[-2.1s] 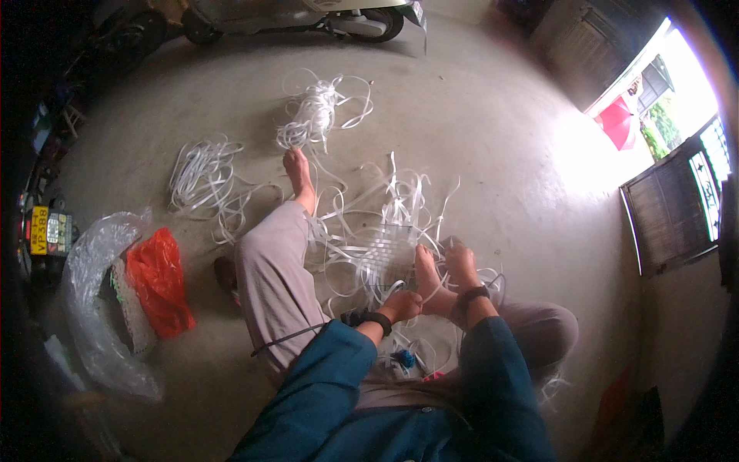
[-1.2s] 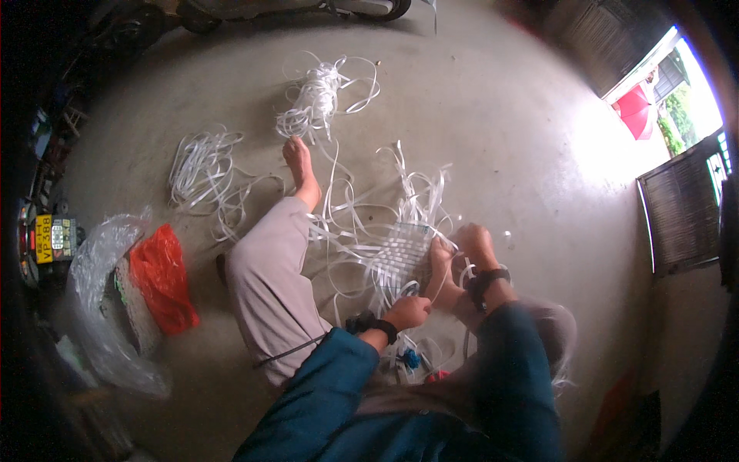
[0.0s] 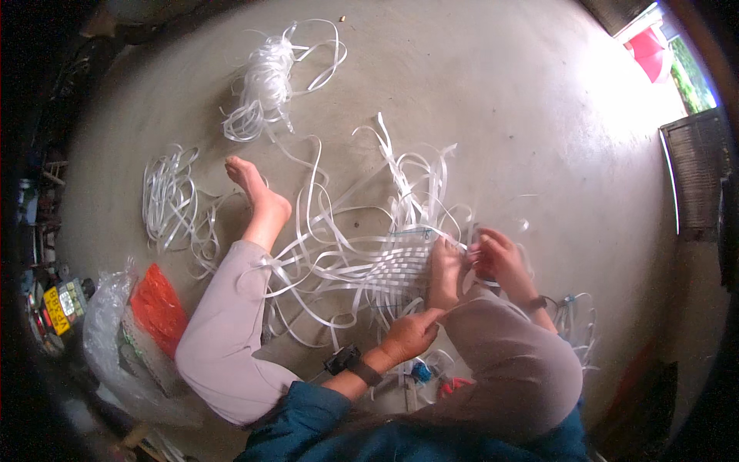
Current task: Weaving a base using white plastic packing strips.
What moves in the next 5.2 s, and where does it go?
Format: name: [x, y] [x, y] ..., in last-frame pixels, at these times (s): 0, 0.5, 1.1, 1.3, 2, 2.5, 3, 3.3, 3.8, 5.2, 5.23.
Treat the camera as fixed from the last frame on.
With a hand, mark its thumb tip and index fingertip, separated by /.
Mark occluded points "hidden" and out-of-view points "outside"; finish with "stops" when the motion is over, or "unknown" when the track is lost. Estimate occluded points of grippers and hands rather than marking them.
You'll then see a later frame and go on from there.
left hand: [441, 329]/[446, 313] [392, 274]/[401, 264] [378, 251]/[379, 238] [378, 248]/[377, 235] [377, 243]/[373, 241] [377, 246]/[371, 245] [375, 250]/[369, 250] [374, 253]/[368, 253] [368, 252]/[366, 245] outside/[227, 452] outside
right hand: [492, 237]/[482, 233] [456, 298]/[450, 294] [450, 281]/[443, 272] [443, 265]/[440, 260] [445, 251]/[444, 250] [443, 245]/[441, 243] [442, 244]/[443, 245] [441, 245]/[442, 245] [444, 252]/[441, 248] [491, 281]/[497, 275] [491, 281]/[497, 275]

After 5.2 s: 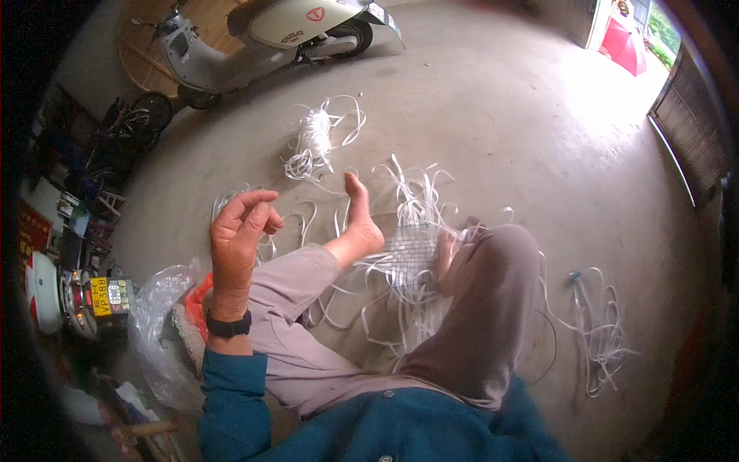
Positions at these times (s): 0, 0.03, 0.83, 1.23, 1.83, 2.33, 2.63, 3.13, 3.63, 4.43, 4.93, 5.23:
woven base of white plastic strips: [412, 254] [412, 254] [412, 254] [412, 254] [412, 254] [415, 253] [416, 253] [416, 246] [409, 234] [408, 230] [420, 251] [419, 252]
left hand: [265, 205]/[275, 199] [264, 205]/[275, 198] [299, 188]/[307, 184] [338, 175]/[345, 177] [389, 233]/[391, 234] [384, 239]/[388, 240] [396, 235]/[398, 234] [406, 230]/[404, 230] [399, 228]/[397, 224] [407, 227]/[402, 219] [410, 228]/[404, 218] [413, 225]/[406, 217]
right hand: [472, 239]/[478, 236] [472, 239]/[478, 237] [492, 266]/[492, 263] [539, 265]/[537, 264] [470, 209]/[471, 211] [437, 238]/[437, 235] [442, 238]/[446, 238] [423, 217]/[427, 217] [414, 157]/[413, 161] [401, 141]/[399, 143] [450, 203]/[452, 209] [433, 214]/[437, 215]

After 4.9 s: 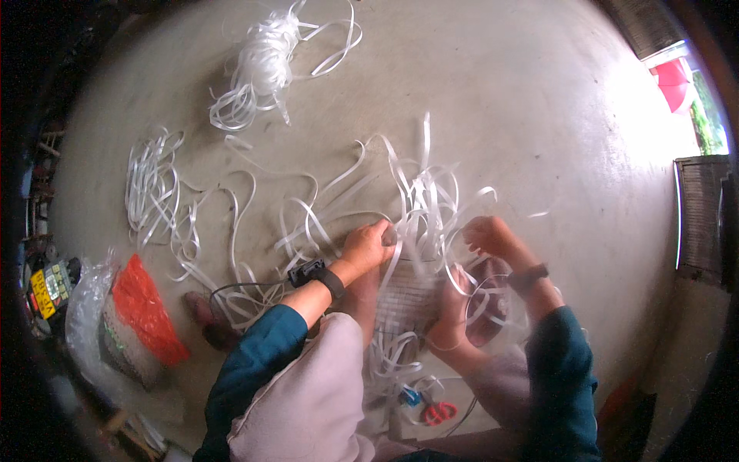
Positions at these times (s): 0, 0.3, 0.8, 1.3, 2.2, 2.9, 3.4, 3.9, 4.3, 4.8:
left hand: [398, 250]/[391, 229] [403, 247]/[393, 225] [414, 248]/[414, 228] [413, 247]/[413, 214] [393, 230]/[394, 222] [385, 218]/[382, 212] [382, 221]/[381, 216] stops
right hand: [468, 233]/[465, 236] [435, 235]/[438, 229] [409, 230]/[411, 218] [415, 212]/[413, 198] [476, 181]/[460, 185] [473, 230]/[470, 231] [444, 263]/[452, 260] [490, 252]/[491, 252] [502, 248]/[498, 244] [529, 235]/[522, 235]

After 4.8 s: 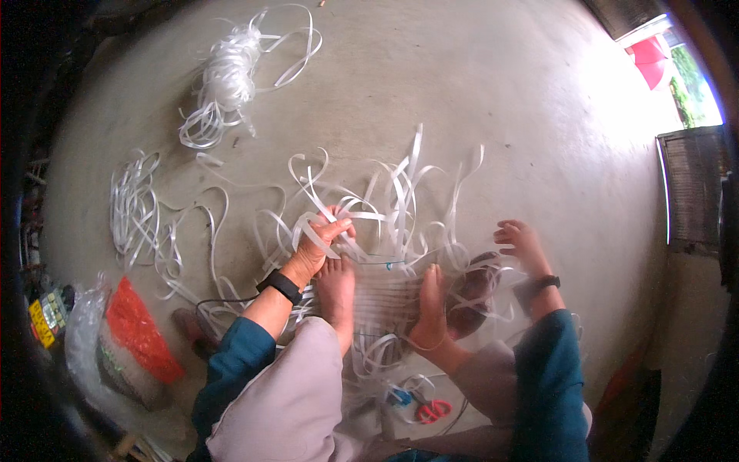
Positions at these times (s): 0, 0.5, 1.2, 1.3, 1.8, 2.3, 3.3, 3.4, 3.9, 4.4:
right hand: [509, 226]/[501, 227] [566, 186]/[573, 187] [431, 260]/[432, 255] [433, 262]/[434, 257] [432, 269]/[432, 263] [438, 272]/[440, 271] [456, 283]/[458, 283] [457, 284]/[459, 284] [516, 257]/[516, 254] [561, 216]/[554, 200]

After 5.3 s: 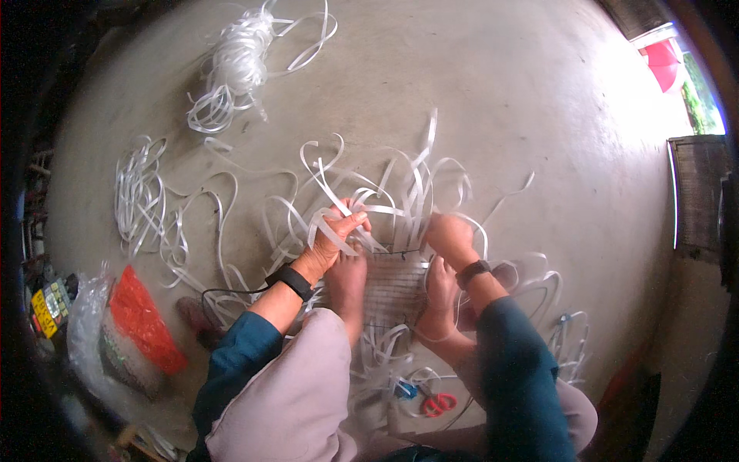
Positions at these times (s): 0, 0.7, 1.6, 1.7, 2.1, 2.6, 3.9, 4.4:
woven base of white plastic strips: [395, 288] [394, 288] [383, 292] [386, 293] [380, 310] [395, 343] [393, 284] [396, 283]
left hand: [366, 215]/[366, 213] [369, 216]/[368, 206] [283, 233]/[280, 218] [280, 237]/[275, 223] [269, 259]/[268, 259] [279, 284]/[276, 270] [376, 362]/[373, 352] [372, 341]/[371, 329]
right hand: [433, 232]/[438, 232] [487, 183]/[493, 178] [528, 196]/[537, 174] [534, 192]/[543, 171] [546, 210]/[540, 194] [563, 363]/[562, 341] [397, 395]/[395, 391] [387, 410]/[384, 406]

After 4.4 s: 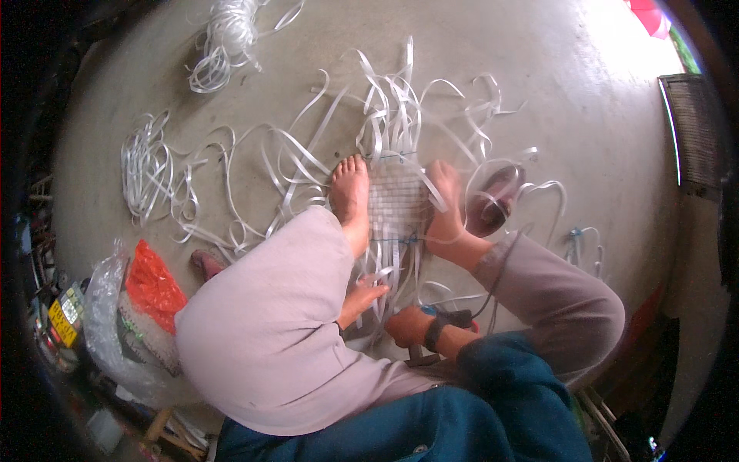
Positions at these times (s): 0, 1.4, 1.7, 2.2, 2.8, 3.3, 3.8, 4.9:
woven base of white plastic strips: [396, 199] [385, 212] [387, 206] [402, 207] [394, 201] [392, 197] stops
left hand: [381, 265]/[379, 255] [369, 198]/[355, 176] [354, 199]/[343, 169] [358, 177]/[361, 165] [357, 176]/[355, 162] [354, 178]/[352, 162] [350, 170]/[351, 160] [354, 167]/[353, 162]
right hand: [406, 339]/[402, 335] [437, 362]/[442, 357] [430, 369]/[438, 366] [439, 373]/[442, 366] [399, 329]/[398, 325] [386, 307]/[383, 303] [389, 301]/[390, 302] [390, 306]/[394, 307]

